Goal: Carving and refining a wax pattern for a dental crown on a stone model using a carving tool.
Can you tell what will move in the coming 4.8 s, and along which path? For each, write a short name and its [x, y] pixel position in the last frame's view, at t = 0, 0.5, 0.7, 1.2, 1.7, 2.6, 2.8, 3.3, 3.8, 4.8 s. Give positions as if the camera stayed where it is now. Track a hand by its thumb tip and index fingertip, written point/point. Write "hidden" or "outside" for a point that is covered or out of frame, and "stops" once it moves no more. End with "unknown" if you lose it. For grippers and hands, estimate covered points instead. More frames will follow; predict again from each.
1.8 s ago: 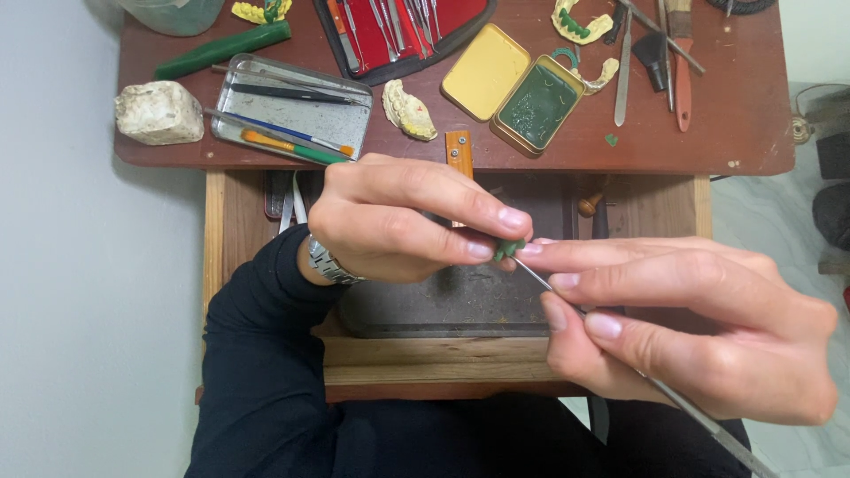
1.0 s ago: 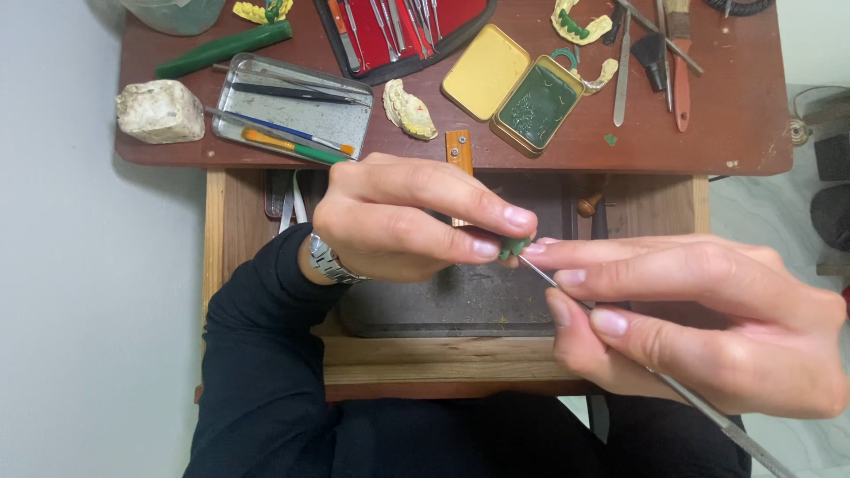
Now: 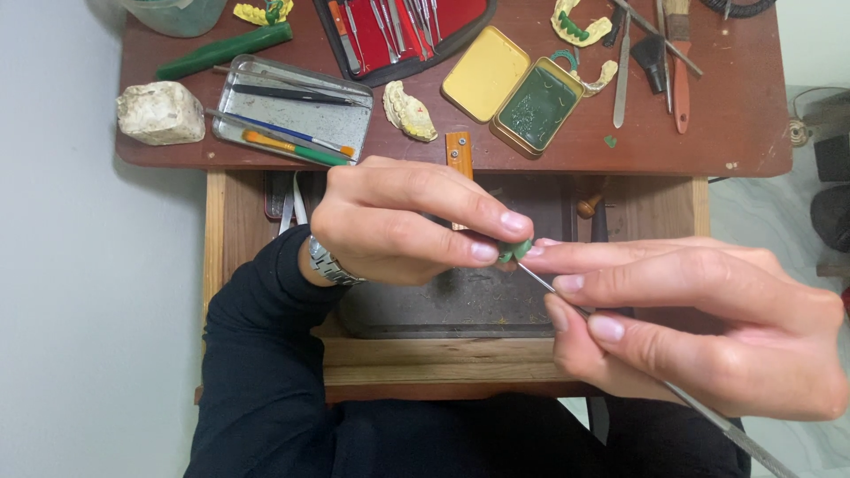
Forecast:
metal wax carving tool: [659, 377] [661, 380] [660, 378] [667, 379] [676, 373] [673, 370] [676, 369] [674, 368] stops
left hand: [496, 251]/[489, 259] [497, 252]/[488, 261] [494, 251]/[488, 263] [496, 250]/[488, 263] [499, 255]/[495, 261] [497, 269]/[492, 270] [500, 269]/[494, 269] [501, 257]/[492, 262] [506, 264]/[491, 261] [508, 261]/[490, 258]
right hand: [584, 329]/[582, 289] [583, 332]/[582, 292] [574, 324]/[582, 291] [598, 335]/[587, 295] [612, 331]/[596, 299] [611, 333]/[595, 300] [607, 330]/[597, 304] [584, 314]/[602, 301] [575, 313]/[605, 318] [567, 320]/[609, 321]

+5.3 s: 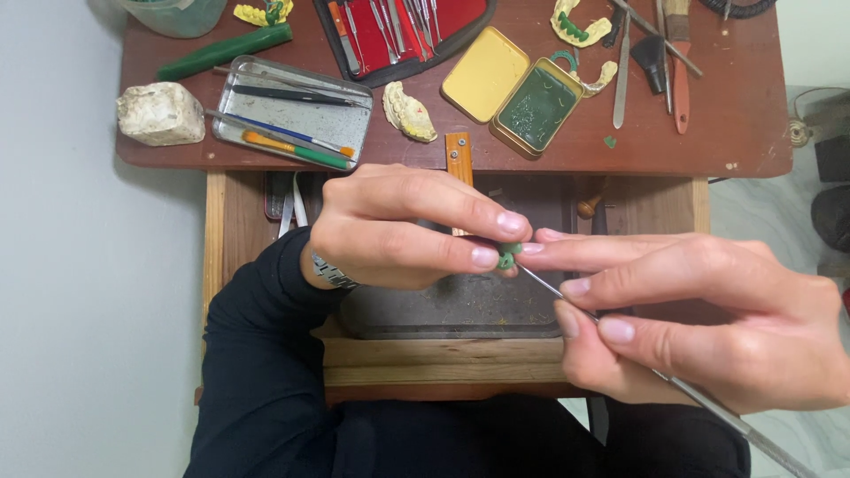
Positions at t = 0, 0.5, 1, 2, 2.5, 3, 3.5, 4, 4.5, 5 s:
small green wax pattern: [507, 255] [494, 272] [498, 269] [501, 269] [503, 277] stops
metal wax carving tool: [665, 376] [626, 378] [629, 375] [631, 371] [643, 375] [643, 376] [639, 377] [630, 382] [623, 381] [622, 381]
left hand: [505, 260]/[488, 264] [488, 265]/[472, 279] [495, 266]/[475, 278] [494, 271]/[475, 277] [490, 282]/[471, 288] [480, 292]/[469, 293] [471, 296]/[464, 292] [468, 302]/[463, 296] [476, 303]/[466, 301] [470, 299]/[460, 293]
right hand: [572, 320]/[602, 324] [540, 357]/[587, 358] [539, 343]/[581, 348] [546, 337]/[577, 323] [575, 361]/[572, 321] [564, 347]/[567, 322] [556, 338]/[567, 317] [560, 352]/[565, 321] [549, 352]/[564, 326] [555, 360]/[568, 329]

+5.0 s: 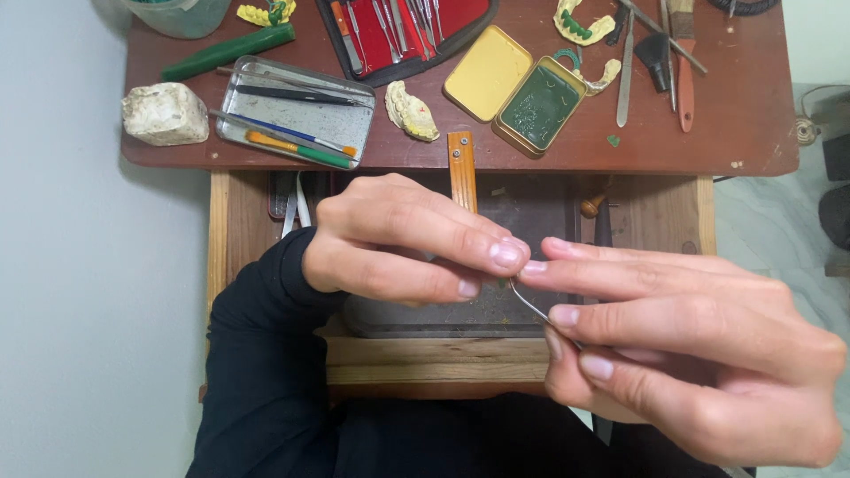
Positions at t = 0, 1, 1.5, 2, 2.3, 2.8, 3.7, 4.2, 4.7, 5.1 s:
small green wax pattern: [505, 280] [515, 268] [511, 262] [511, 259] [511, 256] [511, 250] stops
left hand: [473, 300]/[462, 295] [500, 270]/[484, 274] [469, 277]/[470, 279] [471, 280]/[467, 278] [472, 278]/[468, 278] [472, 267]/[467, 269] [477, 256]/[471, 265] stops
right hand: [559, 363]/[572, 332] [538, 338]/[614, 344] [532, 336]/[595, 352] [534, 327]/[593, 353] [529, 337]/[590, 357] [525, 342]/[583, 350] [529, 313]/[587, 338] [527, 313]/[588, 340] [531, 321]/[593, 343] [527, 329]/[582, 345]

